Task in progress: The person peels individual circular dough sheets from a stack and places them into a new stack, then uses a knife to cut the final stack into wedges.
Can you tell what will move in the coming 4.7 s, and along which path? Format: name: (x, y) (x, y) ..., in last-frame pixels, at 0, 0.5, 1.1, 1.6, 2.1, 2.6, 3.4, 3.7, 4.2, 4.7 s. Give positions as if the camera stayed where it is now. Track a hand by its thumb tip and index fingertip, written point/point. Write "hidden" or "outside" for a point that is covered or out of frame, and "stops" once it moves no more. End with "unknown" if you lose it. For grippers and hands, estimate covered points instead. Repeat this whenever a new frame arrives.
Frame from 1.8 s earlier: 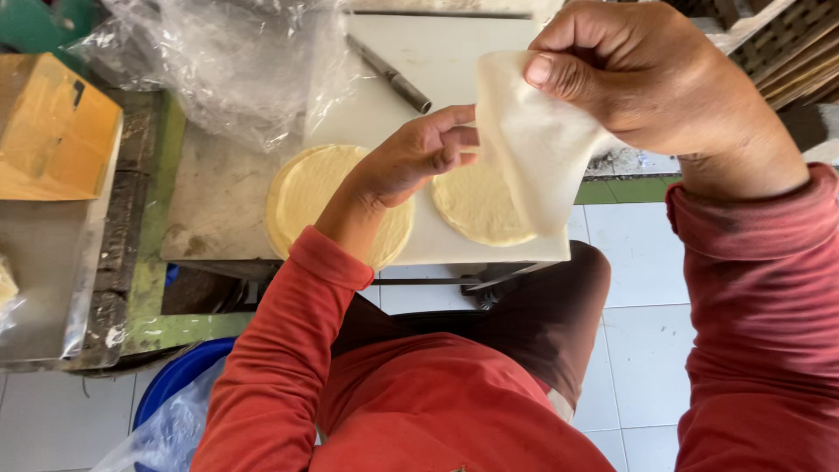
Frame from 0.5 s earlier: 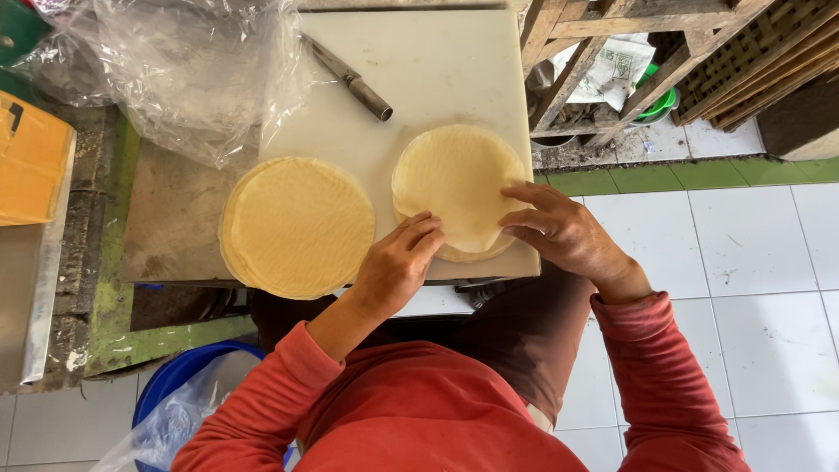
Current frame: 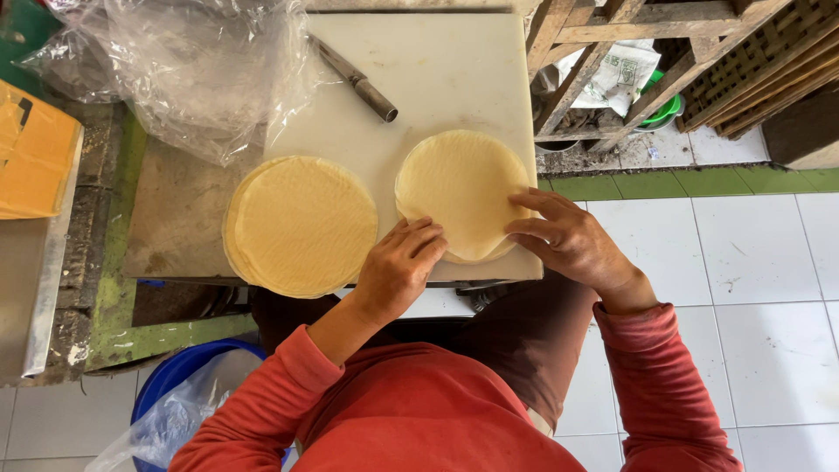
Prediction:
thin round dough sheet: (303, 226) (303, 226) (303, 226) (303, 226) (303, 226) (283, 215) (286, 219) (287, 219) (293, 215) (286, 213)
left hand: (433, 248)/(441, 240) (433, 254)/(442, 245) (439, 263)/(441, 249) (431, 288)/(427, 256) (243, 284)/(228, 268) (248, 286)/(256, 274) (259, 289)/(248, 269) (259, 291)/(243, 269) (264, 290)/(256, 268) (243, 263)/(234, 244)
right hand: (512, 242)/(509, 228) (516, 244)/(510, 229) (532, 242)/(513, 223) (463, 250)/(454, 218) (314, 286)/(300, 272) (280, 274)/(276, 269) (262, 295)/(259, 284) (252, 293)/(256, 278) (263, 262)/(274, 260) (249, 274)/(255, 264)

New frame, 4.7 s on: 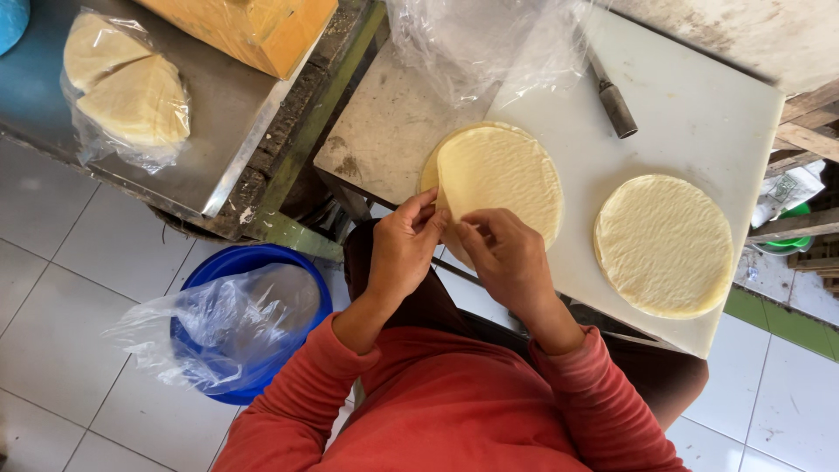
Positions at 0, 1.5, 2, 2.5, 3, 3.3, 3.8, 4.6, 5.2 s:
thin round dough sheet: (498, 184) (506, 179) (518, 161) (510, 179) (521, 183) (516, 188) (526, 200) (595, 227) (606, 245)
thin round dough sheet: hidden hidden hidden hidden (475, 173) (475, 181) (489, 191) (532, 201) (497, 191)
left hand: (448, 210)/(441, 187) (452, 195)/(439, 170) (477, 186)/(479, 171) (475, 185)/(474, 152) (473, 155)/(479, 147) (472, 168)/(490, 149) (495, 163)/(510, 155) (518, 165)/(531, 158) (482, 151)/(485, 152)
right hand: (463, 228)/(468, 220) (471, 204)/(478, 202) (481, 185)/(489, 181) (501, 181)/(507, 169) (554, 166)/(543, 171) (525, 168)/(526, 170) (553, 183)/(534, 168) (682, 211)/(660, 207) (721, 233)/(705, 233)

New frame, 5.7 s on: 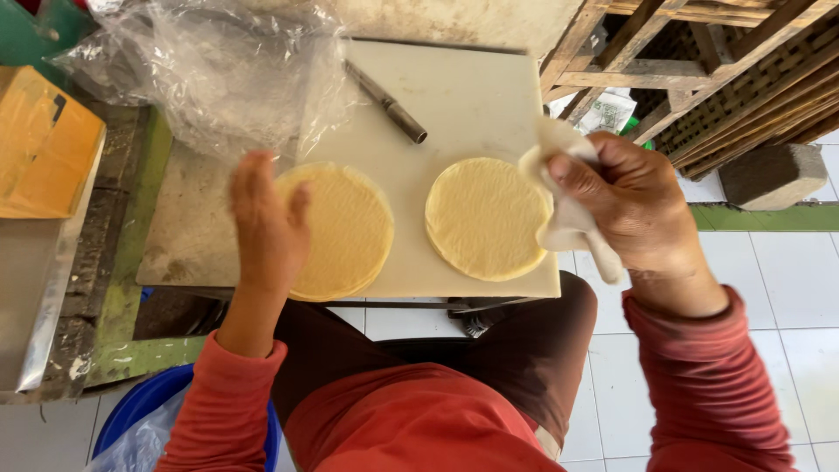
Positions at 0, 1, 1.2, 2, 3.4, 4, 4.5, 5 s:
thin round dough sheet: (566, 197) (496, 193) (493, 207) stops
thin round dough sheet: (333, 231) (333, 231) (333, 231) (333, 231) (333, 231) (333, 231) (321, 224) (299, 218)
left hand: (313, 177)/(270, 143) (475, 225)/(485, 217) (471, 253)/(484, 244) (488, 276)/(495, 256) (341, 272)/(323, 247) (347, 279)/(334, 258) (338, 274)/(323, 251) (307, 236)/(318, 229)
right hand: (564, 165)/(555, 176) (549, 219)/(548, 214) (550, 247)/(544, 233) (562, 253)/(550, 232) (444, 239)/(445, 218) (380, 188)/(387, 183) (359, 180)/(364, 177) (314, 255)/(309, 243)

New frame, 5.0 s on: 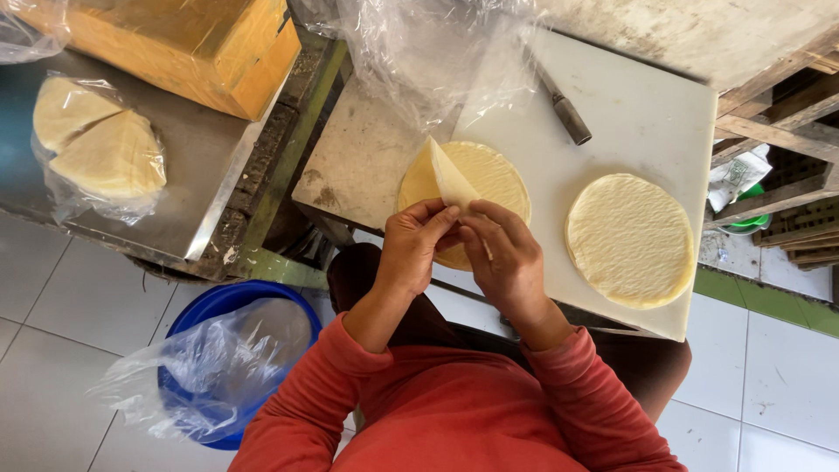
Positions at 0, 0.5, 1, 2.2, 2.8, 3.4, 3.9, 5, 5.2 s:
thin round dough sheet: (448, 187) (444, 191) (448, 198) (441, 203) stops
left hand: (450, 208)/(459, 203) (451, 215)/(461, 212) (458, 230)/(465, 229) (462, 241)/(468, 232) (455, 229)/(463, 231) (463, 235)/(465, 229) stops

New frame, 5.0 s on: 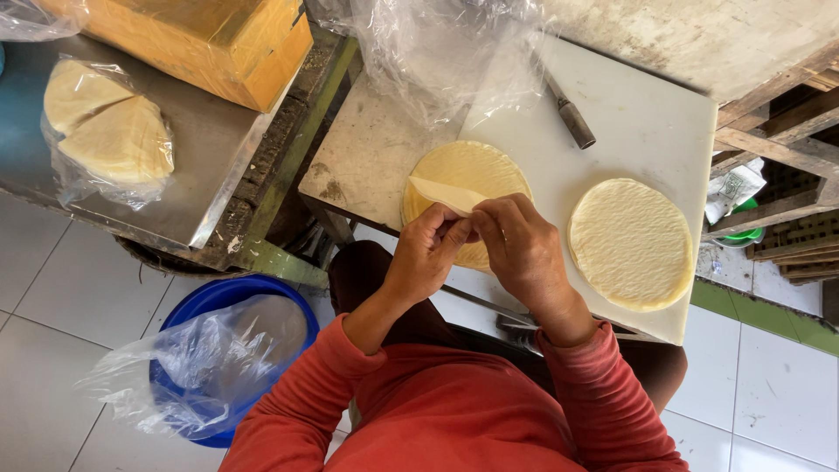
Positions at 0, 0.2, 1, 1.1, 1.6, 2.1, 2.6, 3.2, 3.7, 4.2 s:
thin round dough sheet: (448, 198) (447, 197) (448, 204) (449, 203) (448, 204) (477, 204) (498, 202) (511, 184) (504, 191) (509, 229)
left hand: (469, 224)/(474, 223) (471, 225)/(471, 227) (468, 223)/(466, 228) (471, 225)/(466, 229) (476, 233)/(465, 236) (481, 209)/(472, 218) (499, 203)/(493, 189) (509, 199)/(514, 192) (514, 203)/(509, 193) (493, 200)/(500, 198)
right hand: (478, 215)/(481, 211) (477, 215)/(483, 213) (482, 214)/(492, 213) (482, 211)/(494, 210) (480, 218)/(481, 210) (499, 202)/(507, 201) (510, 197)/(506, 186) (517, 208)/(521, 208) (505, 217)/(517, 216) (521, 218)/(520, 210)

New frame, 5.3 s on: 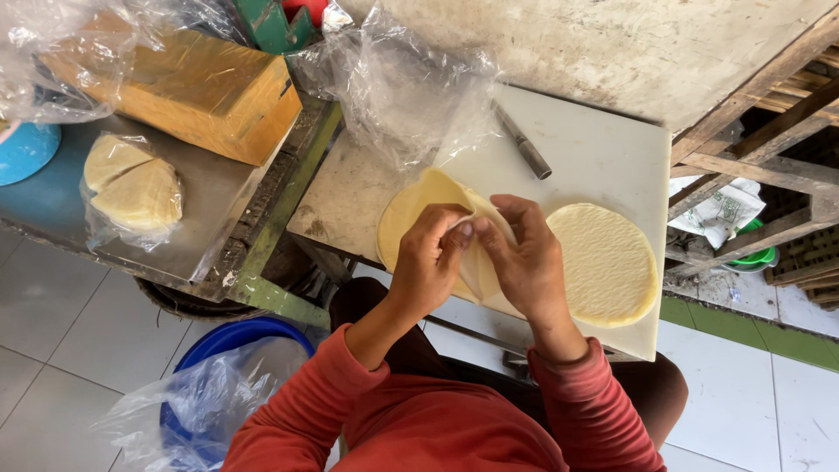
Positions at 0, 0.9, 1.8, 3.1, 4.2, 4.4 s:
thin round dough sheet: (480, 249) (472, 265) (485, 180) (591, 231) (594, 262) (592, 264)
thin round dough sheet: hidden (447, 268) (226, 294) (434, 242) stops
left hand: (466, 226)/(470, 222) (441, 217)/(448, 221) (182, 264)/(194, 266) (552, 214)/(544, 210) (569, 315)/(578, 303) (564, 321)/(575, 308)
right hand: (482, 225)/(495, 207) (470, 222)/(469, 223) (497, 147)/(492, 155) (647, 217)/(650, 226) (649, 309)/(642, 289) (648, 308)/(641, 287)

